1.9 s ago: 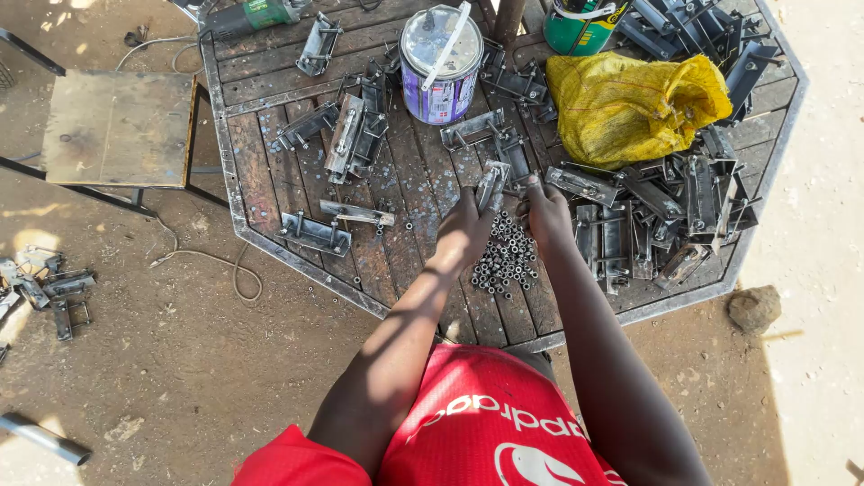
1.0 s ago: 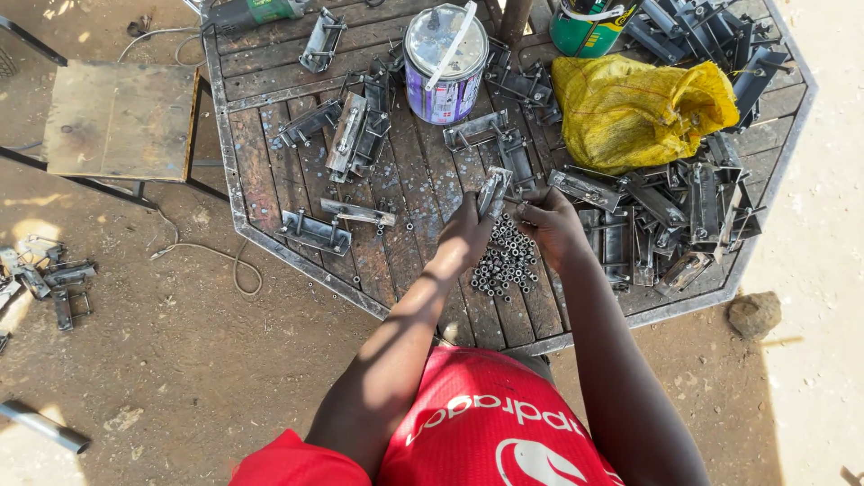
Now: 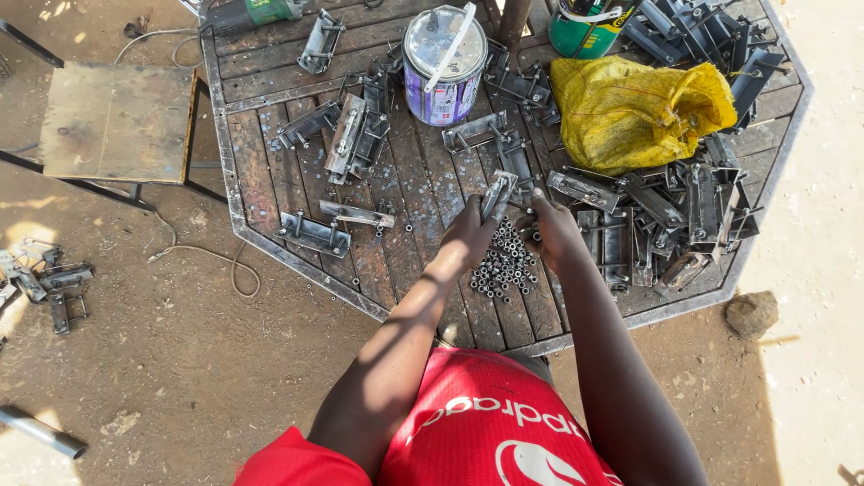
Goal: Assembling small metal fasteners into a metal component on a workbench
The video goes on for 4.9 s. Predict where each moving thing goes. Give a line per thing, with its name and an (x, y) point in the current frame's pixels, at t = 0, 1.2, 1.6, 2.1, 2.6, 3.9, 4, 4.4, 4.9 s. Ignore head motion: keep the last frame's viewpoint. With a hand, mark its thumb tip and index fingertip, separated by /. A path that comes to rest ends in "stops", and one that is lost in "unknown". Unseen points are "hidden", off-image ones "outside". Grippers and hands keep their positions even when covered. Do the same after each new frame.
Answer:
steel bracket with bolts: (498, 197) (502, 203) (501, 202) (500, 201) (503, 202) (519, 213) (522, 214) (535, 214) (546, 201)
left hand: (504, 212)/(492, 222) (500, 218)/(497, 216) (499, 215)/(495, 219) (496, 216)/(496, 219) (500, 219)/(498, 217) (521, 220)/(518, 227) (525, 220)/(520, 228) (536, 216)/(531, 223) (544, 198)/(545, 211)
right hand: (534, 194)/(530, 206) (536, 193)/(538, 187) (529, 188)/(525, 191) (536, 189)/(530, 195) (551, 181)/(544, 189) (546, 210)/(534, 200) (551, 203)/(537, 198) (560, 210)/(545, 192) (571, 196)/(558, 184)

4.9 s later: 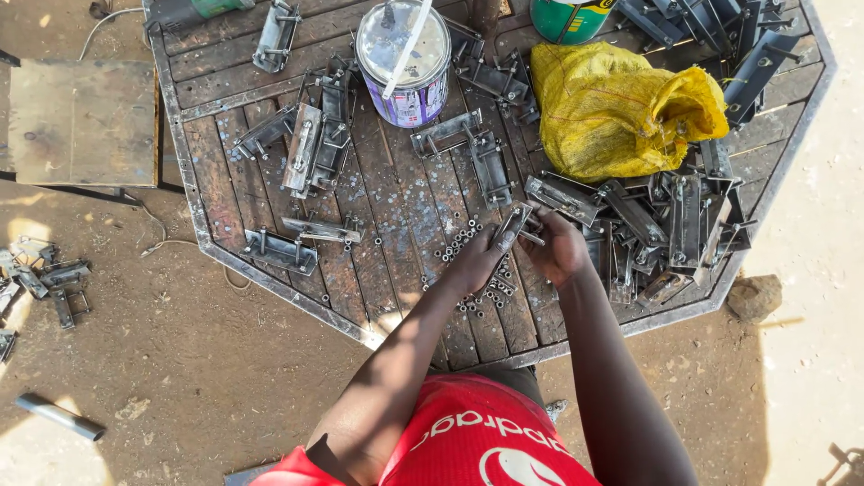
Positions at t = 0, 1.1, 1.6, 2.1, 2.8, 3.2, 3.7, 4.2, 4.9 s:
steel bracket with bolts: (513, 227) (545, 182) (505, 182) stops
steel bracket with bolts: (489, 169) (489, 169) (483, 169) (422, 216) (435, 243) (427, 230) (430, 222) (423, 228) (425, 235)
left hand: (506, 230)/(510, 240) (538, 163)/(498, 165) (503, 179)/(483, 188) (440, 226)/(422, 213) (406, 214)/(423, 220) (415, 205)/(421, 213) (419, 208)/(414, 201) (408, 199)/(420, 215) (417, 214)/(416, 211)
right hand: (542, 219)/(530, 203) (573, 223)/(575, 228) (526, 260)/(519, 262) (457, 226)/(467, 220) (474, 241)/(462, 253) (469, 274)/(460, 238) (467, 276)/(448, 251) (457, 267)/(458, 254) (452, 265)/(458, 251)

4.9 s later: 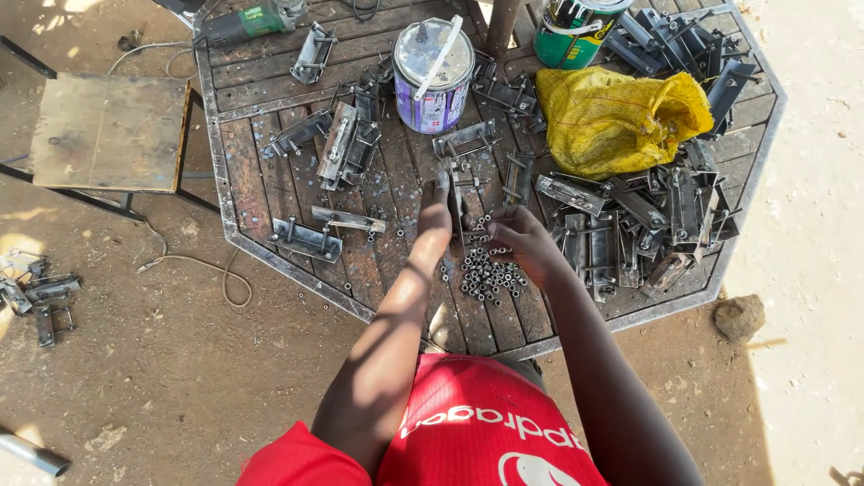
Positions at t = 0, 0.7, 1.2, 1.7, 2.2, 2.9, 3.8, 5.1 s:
left hand: (453, 185)/(448, 190) (458, 185)/(449, 194) (465, 184)/(456, 190) (442, 178)/(446, 195) (432, 181)/(446, 193) (431, 181)/(436, 194) (427, 180)/(432, 196) (442, 175)/(448, 196)
right hand: (488, 226)/(491, 218) (493, 225)/(492, 228) (498, 238)/(500, 228) (484, 237)/(490, 227) (476, 221)/(491, 214) (480, 218)/(485, 215) (496, 243)/(493, 228) (487, 227)/(483, 226)

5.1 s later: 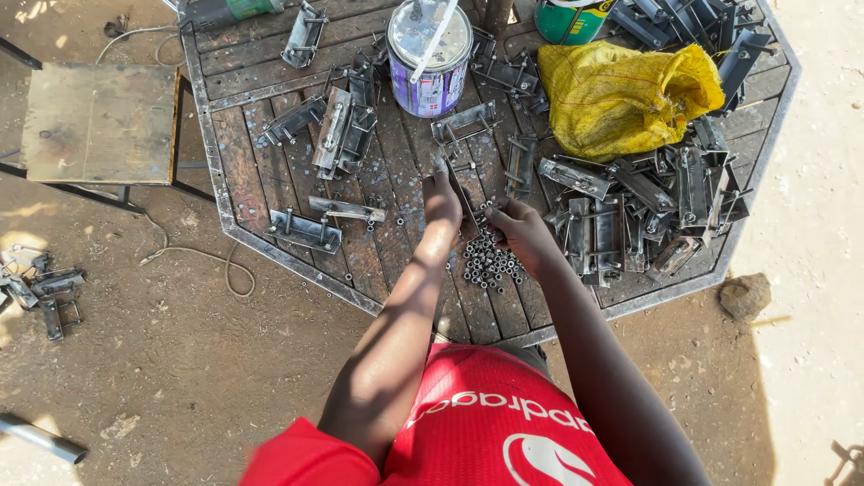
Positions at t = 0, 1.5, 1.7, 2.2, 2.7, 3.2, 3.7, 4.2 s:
steel bracket with bolts: (462, 197) (477, 209) (480, 205) (478, 206) (482, 204) (485, 204) (482, 205) (476, 220)
left hand: (441, 162)/(448, 183) (475, 165)/(454, 173) (480, 168)/(456, 170) (476, 166)/(466, 173) (482, 170)/(484, 182) (489, 168)/(493, 184) (484, 166)/(488, 181) (483, 182)/(487, 191)
right hand: (489, 215)/(485, 214) (505, 199)/(500, 171) (515, 200)/(511, 172) (513, 198)/(508, 182) (507, 197)/(506, 177) (524, 177)/(518, 194) (519, 176)/(510, 195) (503, 207)/(510, 199)

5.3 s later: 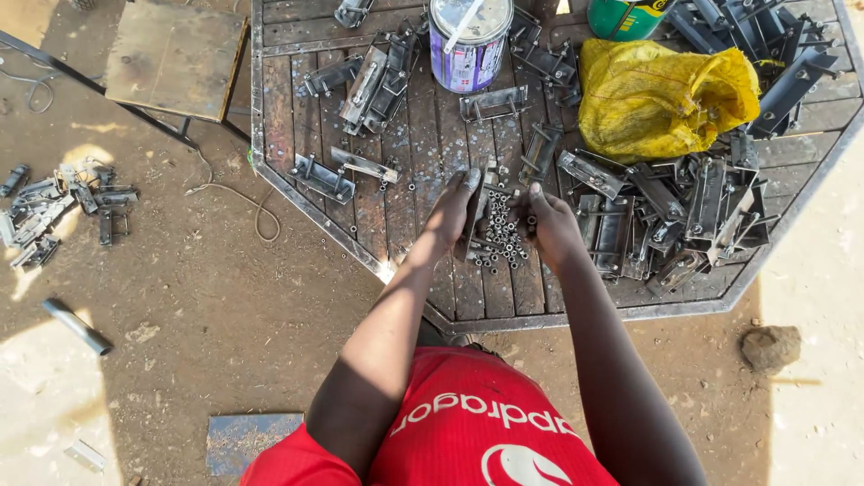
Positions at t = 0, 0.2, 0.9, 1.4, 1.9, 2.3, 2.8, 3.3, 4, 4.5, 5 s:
steel bracket with bolts: (477, 212) (478, 216) (474, 195) (490, 197) (485, 197) (490, 198) (492, 194) (506, 179) (507, 175) stops
left hand: (478, 170)/(481, 180) (478, 173)/(484, 187) (475, 152)/(482, 170) (489, 161)/(495, 177) (483, 162)/(489, 175) (488, 162)/(493, 176) (499, 161)/(500, 171) (524, 182)/(510, 177) (513, 187)/(501, 175) (519, 184)/(499, 174) (523, 186)/(496, 174)
right hand: (534, 186)/(516, 204) (510, 199)/(513, 194) (506, 180)/(511, 177) (528, 174)/(521, 183) (512, 184)/(522, 171) (529, 169)/(522, 177) (540, 166)/(540, 170) (526, 157)/(523, 159) (534, 179)/(518, 164) (544, 177)/(527, 167) (529, 165)/(533, 173)

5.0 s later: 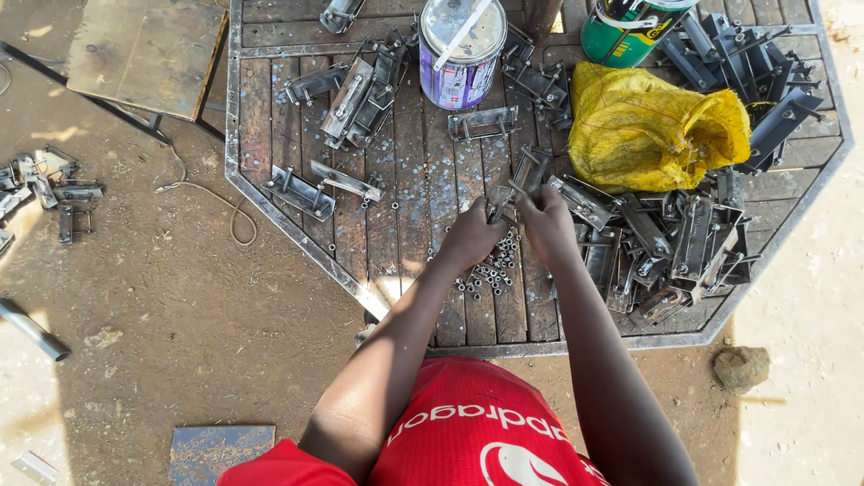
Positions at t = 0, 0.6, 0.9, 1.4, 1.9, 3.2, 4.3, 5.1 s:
steel bracket with bolts: (499, 207) (497, 206) (494, 206) (493, 209) (488, 211) (531, 195) stops
steel bracket with bolts: (346, 181) (346, 181) (346, 181) (346, 181) (346, 181) (343, 174) (421, 168) (440, 202)
left hand: (510, 221)/(483, 203) (507, 213)/(489, 207) (502, 216)/(482, 206) (501, 220)/(479, 205) (498, 223)/(475, 210) (381, 207)/(364, 214) (419, 171)/(424, 176) (437, 169)/(447, 185)
right hand: (518, 199)/(521, 206) (517, 196)/(518, 203) (515, 196)/(516, 203) (512, 218)/(509, 208) (525, 219)/(527, 210) (477, 227)/(487, 224) (448, 218)/(448, 212) (465, 231)/(460, 226)

